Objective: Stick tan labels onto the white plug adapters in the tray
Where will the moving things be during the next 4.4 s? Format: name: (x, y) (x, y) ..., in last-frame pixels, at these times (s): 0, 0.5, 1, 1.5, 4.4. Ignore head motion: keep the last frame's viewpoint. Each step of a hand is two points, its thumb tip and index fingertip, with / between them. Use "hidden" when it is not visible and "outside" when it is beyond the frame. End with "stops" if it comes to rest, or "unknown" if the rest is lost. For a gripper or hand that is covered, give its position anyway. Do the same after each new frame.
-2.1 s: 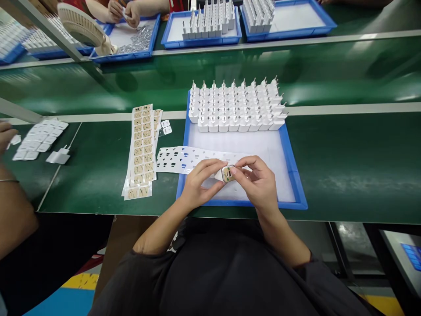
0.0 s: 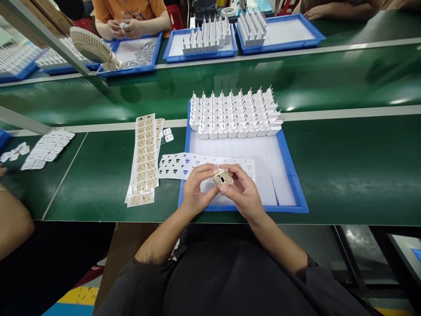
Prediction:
tan label: (223, 179) (222, 185) (220, 183) (224, 184) (232, 187)
left hand: (222, 184)/(219, 172) (222, 183)/(219, 181) (221, 184)/(216, 177) (223, 185)/(220, 178) unknown
right hand: (219, 187)/(219, 168) (224, 178)/(220, 177) (224, 185)/(217, 170) (228, 174)/(227, 173) (230, 192)/(229, 179)

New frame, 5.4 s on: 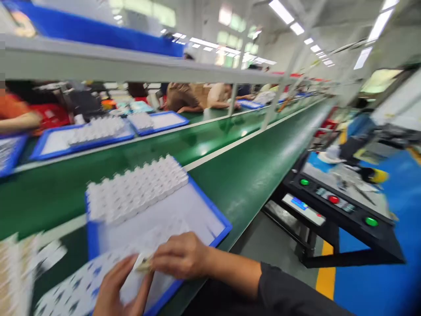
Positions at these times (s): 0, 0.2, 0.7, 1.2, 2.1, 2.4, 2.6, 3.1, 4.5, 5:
white plug adapter: (141, 262) (117, 258) hidden hidden hidden hidden hidden hidden hidden hidden
tan label: (145, 264) (154, 312) hidden hidden hidden hidden hidden hidden hidden hidden
empty white backing sheet: (109, 268) (109, 268) (109, 268) (109, 268) (104, 283) (108, 308) outside outside hidden hidden
sheet of tan labels: (9, 281) (9, 281) (9, 281) (9, 281) (9, 281) (9, 281) (9, 281) (9, 281) (9, 281) outside
left hand: (148, 264)/(139, 256) (142, 253)/(129, 247) outside unknown
right hand: (153, 268)/(151, 263) (155, 294)/(152, 295) outside outside (160, 242)/(154, 241) (157, 250)/(148, 256) (134, 301)/(127, 311) (151, 241)/(128, 235) (120, 210)/(123, 199) (114, 223)/(115, 213)

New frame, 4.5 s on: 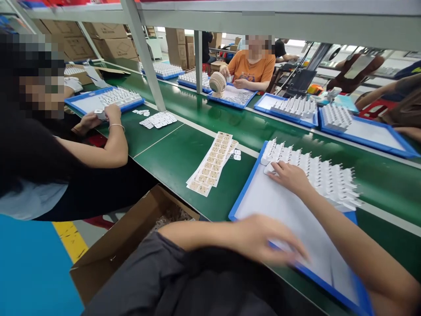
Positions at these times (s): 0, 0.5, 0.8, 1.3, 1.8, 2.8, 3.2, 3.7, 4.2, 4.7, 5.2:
sheet of tan labels: (213, 163) (218, 156) (215, 159) (257, 185) (331, 227) (308, 232) (307, 234) (304, 236) (301, 239) (302, 235) (302, 235)
white plug adapter: (269, 169) (265, 172) (264, 176) (268, 176) (271, 177) stops
tan label: hidden hidden hidden hidden hidden (255, 199) (254, 200) (255, 199) (274, 208) stops
left hand: (297, 253)/(296, 243) (214, 183)/(215, 181) (201, 160)/(200, 162) (270, 181)/(274, 183) (258, 192)/(261, 197) (262, 206)/(251, 193) (259, 208)/(250, 192) (259, 207)/(251, 192) (251, 206)/(248, 194) (270, 201)/(259, 209) (268, 205)/(267, 206)
right hand: (269, 172)/(273, 167) (265, 175)/(266, 170) (264, 180)/(265, 168) (259, 187)/(248, 177) (348, 258)/(322, 241) (259, 210)/(254, 196) (262, 209)/(258, 201) (261, 209)/(259, 207) (276, 205)/(271, 205) (277, 213)/(274, 208) (280, 208)/(277, 212)

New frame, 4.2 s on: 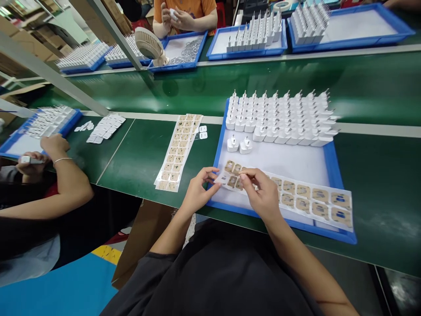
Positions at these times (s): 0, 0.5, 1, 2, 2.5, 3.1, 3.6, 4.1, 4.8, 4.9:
white plug adapter: (232, 144) (232, 144) (232, 144) (235, 172) (244, 188) (240, 180) (240, 177) (242, 177) stops
tan label: (241, 178) (232, 180) (238, 177) (257, 183) (253, 186) (242, 189) (253, 180) (252, 179) (247, 181) (247, 182)
left hand: (222, 183)/(218, 171) (228, 178)/(225, 188) (233, 179)/(235, 179) (227, 173)/(222, 168) (246, 200)/(249, 179) (247, 189)/(246, 164) (247, 186)/(242, 168) (243, 185)/(246, 169) (246, 188)/(248, 172) (246, 188)/(247, 172)
right hand: (243, 175)/(239, 176) (242, 185)/(233, 185) (245, 178)/(244, 182) (265, 184)/(267, 188) (260, 183)/(260, 183) (248, 182)/(249, 183) (258, 178)/(258, 178) (259, 176)/(261, 173) (254, 178)/(253, 176) (254, 178)/(253, 176)

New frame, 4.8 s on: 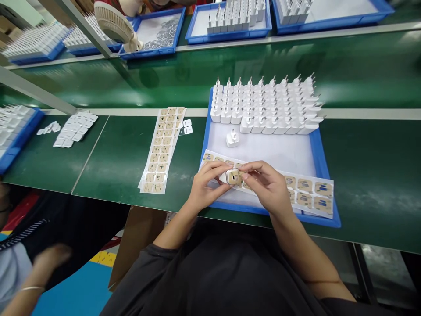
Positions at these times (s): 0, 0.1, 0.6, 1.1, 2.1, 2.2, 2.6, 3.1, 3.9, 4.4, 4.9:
white plug adapter: (229, 176) (229, 177) (229, 177) (230, 177) (226, 176) (223, 175) (223, 177) (221, 179) (221, 178) (222, 180) (183, 169)
tan label: (235, 177) (235, 178) (234, 177) (234, 177) (230, 176) (226, 175) (229, 175) (224, 180) (226, 176) (226, 180) (203, 226)
left hand: (234, 184)/(235, 167) (234, 184)/(234, 168) (235, 185)/(234, 168) (235, 184)/(235, 169) (232, 183)/(229, 168) (230, 183)/(225, 167) (229, 181)/(224, 172) (228, 180)/(222, 175) (225, 179)/(222, 174) (229, 183)/(222, 174) (203, 168)/(189, 156)
right hand: (242, 173)/(240, 171) (242, 173)/(240, 172) (242, 173)/(240, 172) (238, 173)/(239, 171) (234, 172)/(233, 167) (230, 178)/(228, 167) (220, 176)/(228, 170) (226, 174)/(227, 170) (218, 180)/(227, 170) (232, 171)/(229, 169) (202, 221)/(202, 224)

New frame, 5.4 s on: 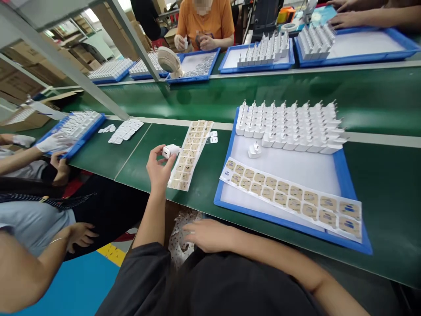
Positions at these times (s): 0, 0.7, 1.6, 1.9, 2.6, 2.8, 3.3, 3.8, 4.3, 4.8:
sheet of tan labels: (283, 193) (284, 192) (284, 195) (288, 197) (293, 203) (292, 203) (287, 195) (248, 174) (281, 192) (281, 192)
white plug adapter: (170, 152) (144, 141) (149, 140) hidden hidden hidden hidden hidden hidden hidden
tan label: (231, 165) (231, 165) (231, 165) (237, 168) (239, 172) (240, 172) (251, 169) (252, 171) (253, 172) (258, 170)
left hand: (174, 154)/(165, 147) (144, 130)/(140, 127) (231, 172)/(229, 161) (240, 173)/(235, 163) (242, 179)/(236, 160) (243, 180)/(237, 160) (230, 172)/(232, 161) (236, 185)/(236, 175) (251, 178)/(247, 174) (256, 175)/(250, 177)
right hand: (195, 244)/(188, 245) (288, 198)/(278, 194) (245, 180)/(240, 168) (243, 178)/(240, 171) (246, 179)/(243, 179) (247, 178)/(244, 180) (259, 171)/(258, 172) unknown

